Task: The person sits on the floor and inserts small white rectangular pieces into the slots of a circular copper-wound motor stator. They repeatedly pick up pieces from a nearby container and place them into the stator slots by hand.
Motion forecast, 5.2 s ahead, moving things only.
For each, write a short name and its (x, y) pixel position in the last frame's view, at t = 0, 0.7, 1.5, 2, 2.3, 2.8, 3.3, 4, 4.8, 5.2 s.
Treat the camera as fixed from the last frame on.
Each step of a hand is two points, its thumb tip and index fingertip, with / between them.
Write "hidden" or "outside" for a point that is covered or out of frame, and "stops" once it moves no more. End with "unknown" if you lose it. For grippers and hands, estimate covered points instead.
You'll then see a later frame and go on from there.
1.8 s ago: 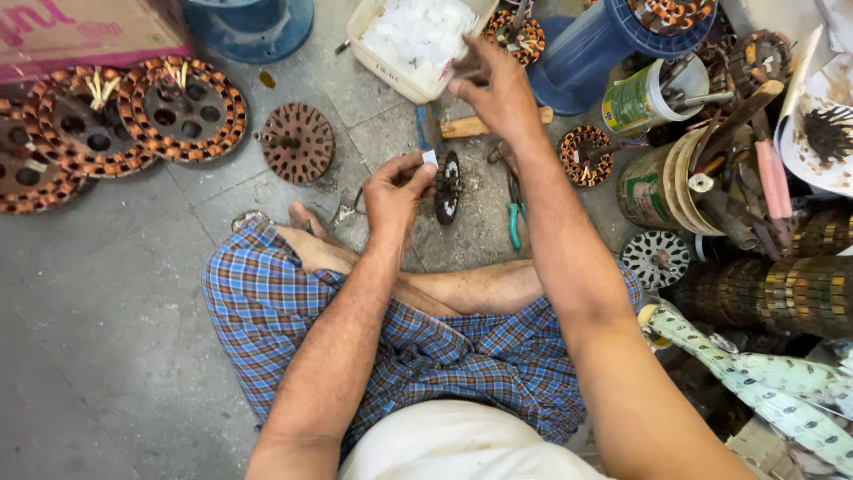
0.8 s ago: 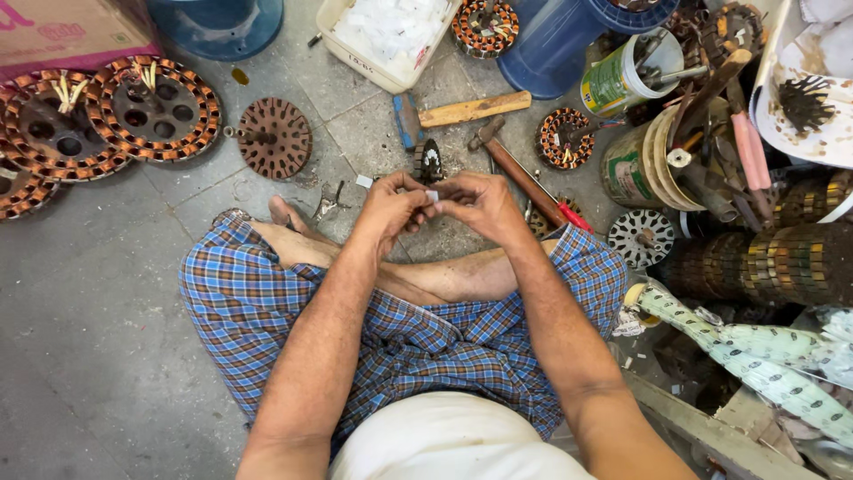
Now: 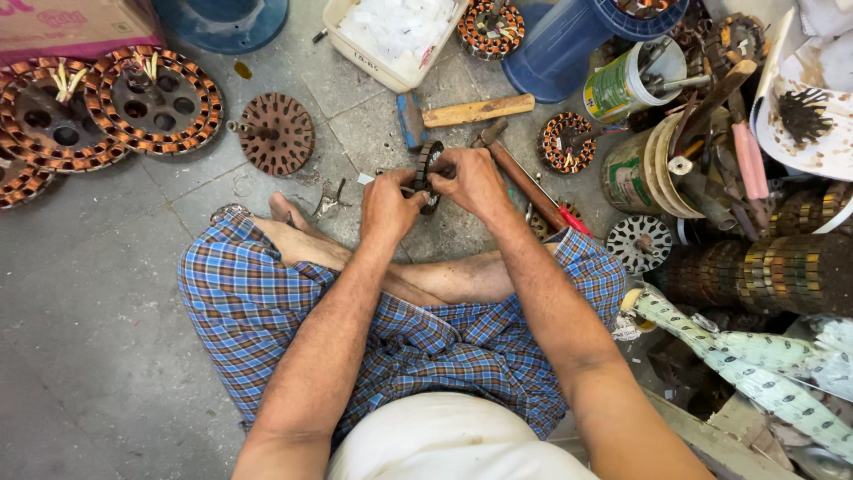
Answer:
black slotted stator with white inserts: (428, 175) (428, 176) (425, 174) (420, 159) (419, 156) (422, 163) (422, 159) (438, 171) (432, 180) (428, 178)
left hand: (425, 195)/(414, 171) (424, 195)/(414, 172) (423, 186)/(409, 168) (419, 185)/(409, 155) (421, 179)/(405, 142) (425, 179)/(408, 149) (425, 173)/(408, 145) (441, 191)/(441, 188) (424, 191)/(406, 179) (426, 197)/(414, 175)
right hand: (433, 176)/(435, 165) (431, 179)/(433, 168) (436, 188)/(430, 168) (384, 58)/(379, 37) (377, 51)/(376, 40) (397, 62)/(393, 44) (397, 26)/(391, 2) (455, 187)/(458, 161) (443, 194)/(446, 179) (435, 178)/(436, 166)

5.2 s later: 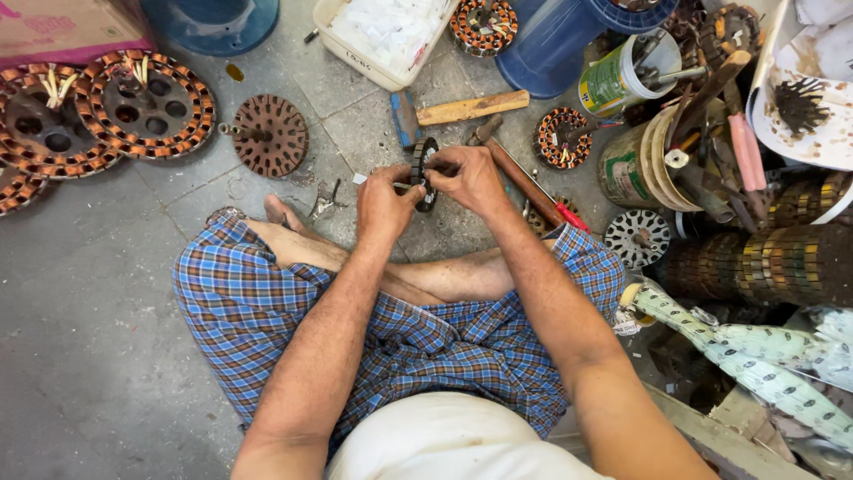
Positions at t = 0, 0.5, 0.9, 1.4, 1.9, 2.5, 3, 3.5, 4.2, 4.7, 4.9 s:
black slotted stator with white inserts: (424, 173) (424, 175) (423, 174) (425, 174) (429, 178) (113, 220) (67, 303) (40, 287) stops
rusty brown slotted stator: (269, 135) (269, 135) (269, 135) (269, 135) (269, 135) (269, 135) (269, 135) (311, 155) (421, 206) stops
left hand: (422, 192)/(410, 171) (422, 191)/(410, 170) (420, 191)/(413, 170) (422, 187)/(405, 167) (421, 188)/(407, 185) (61, 258)/(25, 238) (30, 328)/(19, 329) (101, 257)/(65, 238) (412, 209)/(400, 208) (416, 218)/(403, 208) (420, 220)/(409, 204)
right hand: (430, 173)/(432, 161) (432, 178)/(435, 156) (428, 175)/(429, 167) (429, 183)/(428, 171) (438, 190)/(437, 175) (440, 188)/(440, 172) (282, 157)/(269, 113) (307, 119)/(313, 108) (390, 126)/(398, 125) (387, 63)/(376, 59) (390, 85)/(386, 78)

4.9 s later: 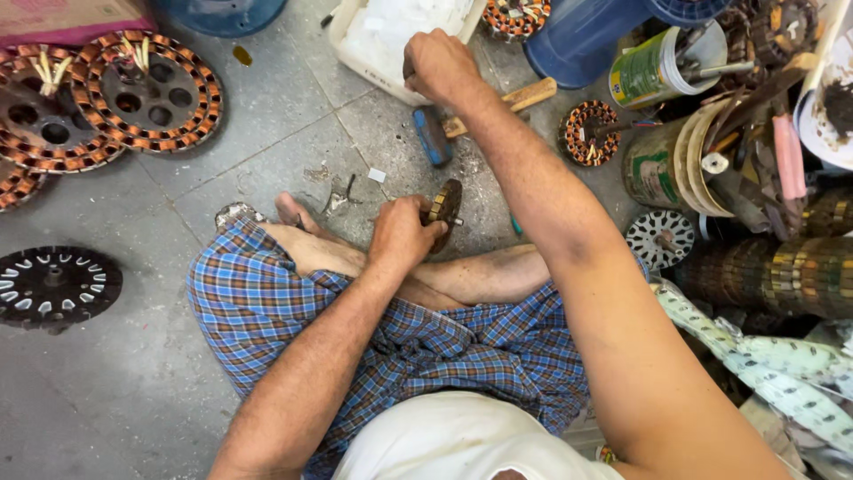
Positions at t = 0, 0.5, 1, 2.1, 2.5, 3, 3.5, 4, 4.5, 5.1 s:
rusty brown slotted stator: (444, 215) (454, 229) (454, 229) (454, 229) (454, 229) (454, 229) (449, 222) (450, 221) (451, 221) (451, 212)
small white insulation piece: hidden hidden (449, 181) (445, 162) (466, 203) (455, 243) (448, 211) (452, 212) hidden hidden
left hand: (442, 226)/(431, 209) (431, 205)/(431, 194) (436, 194)/(440, 191) (435, 182)/(431, 174) (460, 214)/(456, 204) (451, 239)/(445, 237) (441, 234)/(432, 211) (442, 234)/(432, 205) (443, 235)/(434, 205) (449, 224)/(434, 203)
right hand: (415, 80)/(410, 73) (453, 105)/(459, 92) (462, 190)/(464, 177) (456, 169)/(452, 161) (470, 206)/(474, 200) (464, 261)/(462, 233) (452, 217)/(458, 205) (453, 225)/(462, 197) (451, 217)/(456, 206) (468, 196)/(458, 184)

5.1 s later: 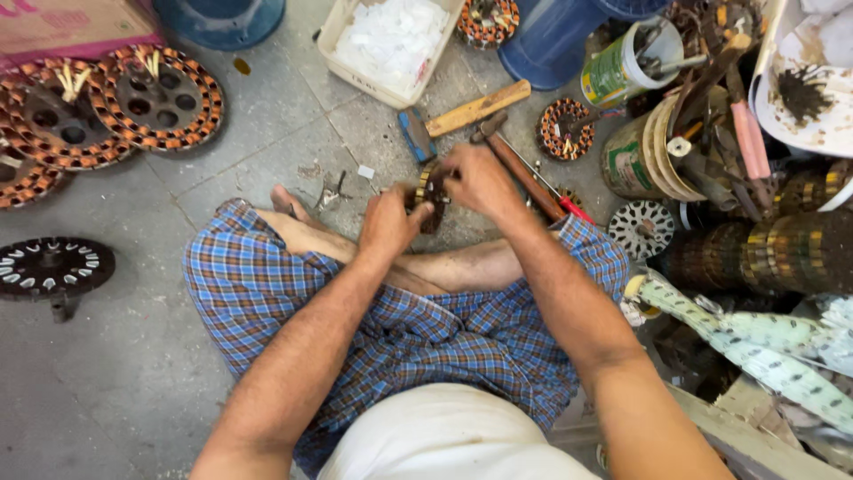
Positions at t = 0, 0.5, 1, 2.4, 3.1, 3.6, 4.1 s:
rusty brown slotted stator: (431, 196) (421, 181) (425, 185) (435, 195) (431, 196) (433, 196) (426, 179)
small white insulation piece: hidden hidden hidden (446, 202) (434, 187) hidden hidden
right hand: (447, 182)/(437, 171) (384, 82)/(378, 69) (398, 60)/(391, 52) (449, 210)/(454, 196) (439, 197)/(444, 179) (435, 198)/(437, 189) (437, 111)/(434, 98)

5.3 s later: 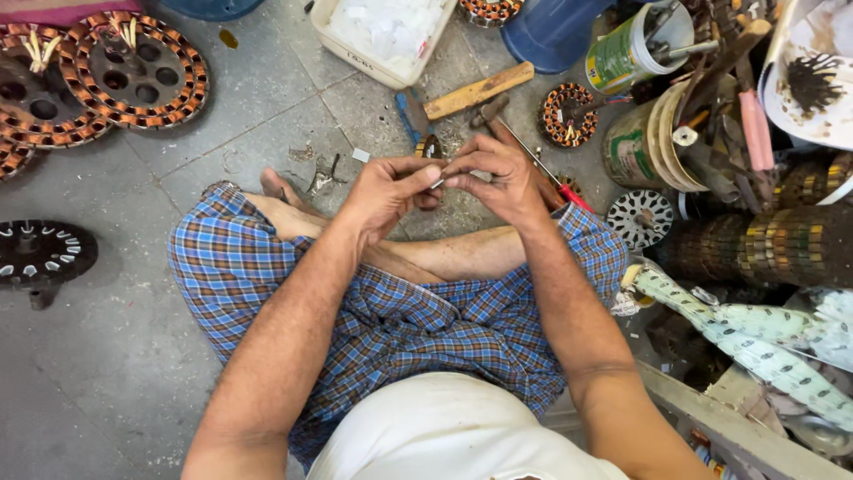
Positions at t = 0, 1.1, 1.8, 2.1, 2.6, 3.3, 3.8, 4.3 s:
left hand: (432, 171)/(441, 167) (425, 183)/(416, 177) (421, 189)/(413, 165) (421, 188)/(414, 166) (418, 183)/(410, 168) (415, 166)/(402, 165) (392, 152)/(391, 144) (396, 140)/(390, 131)
right hand: (445, 185)/(446, 166) (439, 191)/(441, 175) (434, 173)/(437, 158) (425, 170)/(428, 161) (429, 174)/(426, 161) (380, 63)/(376, 49) (387, 62)/(374, 51) (414, 64)/(417, 55)

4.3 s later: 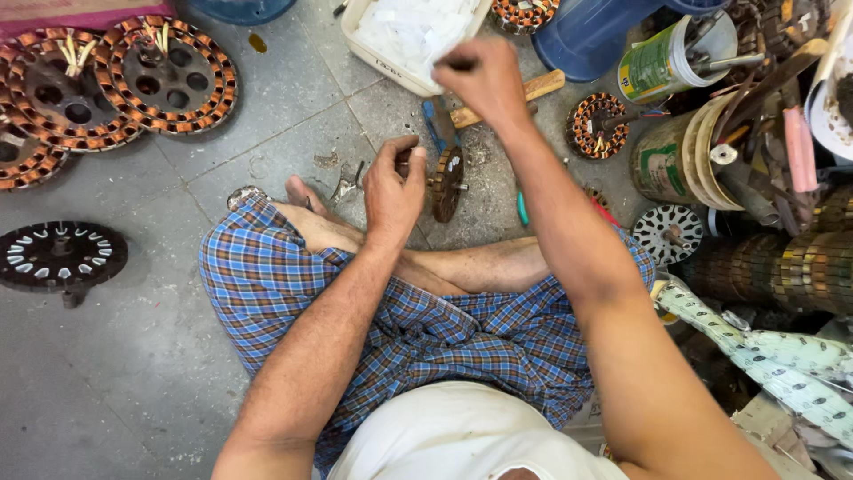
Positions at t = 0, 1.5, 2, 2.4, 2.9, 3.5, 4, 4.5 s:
left hand: (420, 151)/(413, 141) (438, 203)/(429, 183) (436, 200)/(429, 178) (437, 201)/(428, 179) (438, 195)/(426, 179) (433, 189)/(418, 171) (423, 165)/(414, 157) (438, 182)/(439, 180)
right hand: (439, 75)/(444, 65) (445, 186)/(447, 174) (444, 185)/(446, 175) (445, 191)/(447, 177) (456, 189)/(446, 176) (405, 71)/(401, 56) (441, 59)/(447, 51) (458, 202)/(460, 182)

